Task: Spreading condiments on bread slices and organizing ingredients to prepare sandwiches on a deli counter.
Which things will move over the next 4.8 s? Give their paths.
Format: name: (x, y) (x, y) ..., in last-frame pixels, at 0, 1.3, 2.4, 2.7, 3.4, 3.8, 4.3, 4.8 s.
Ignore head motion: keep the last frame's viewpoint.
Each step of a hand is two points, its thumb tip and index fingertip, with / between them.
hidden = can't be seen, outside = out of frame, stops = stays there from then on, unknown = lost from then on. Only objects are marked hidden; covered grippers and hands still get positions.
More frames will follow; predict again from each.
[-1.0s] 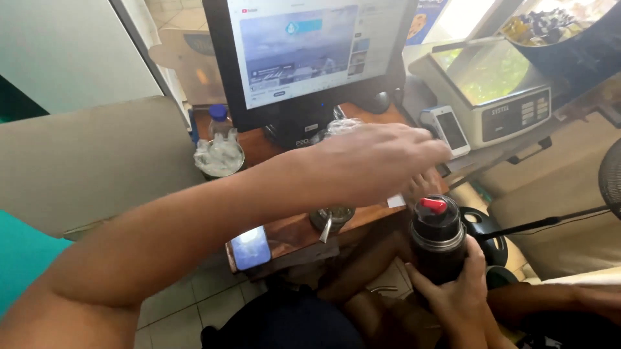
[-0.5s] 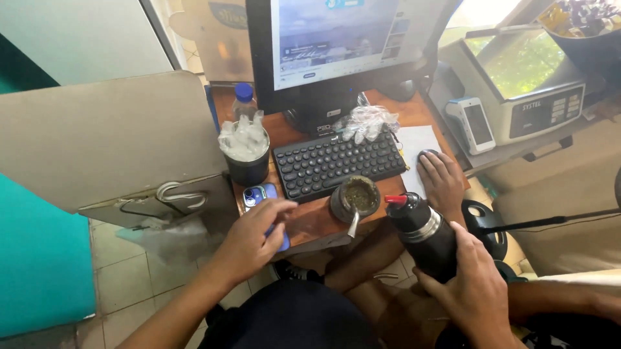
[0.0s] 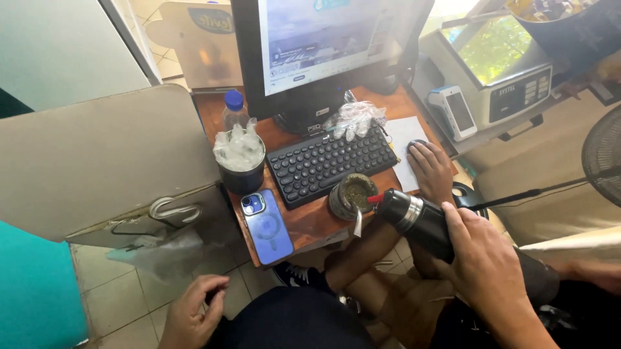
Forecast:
black thermos with red spout: (461, 244) (500, 211) (493, 218) (486, 220) (458, 230) (411, 224) (517, 148) (469, 57)
mate cup with metal straw: (353, 197) (353, 197) (353, 197) (349, 194) (351, 194) (351, 192) (352, 194) (360, 216)
left hand: (221, 293)/(228, 281) (229, 287)/(235, 275) (346, 223)/(335, 165) (351, 225)/(340, 167) (359, 216)/(347, 168) (360, 214)/(350, 169) (361, 217)/(355, 178) (372, 249)/(356, 192)
right hand: (429, 263)/(449, 203) (463, 218)/(445, 175) (456, 232)/(448, 181) (450, 234)/(448, 185) (421, 244)/(443, 193) (401, 257)/(429, 204) (481, 168)/(536, 137) (451, 67)/(493, 42)

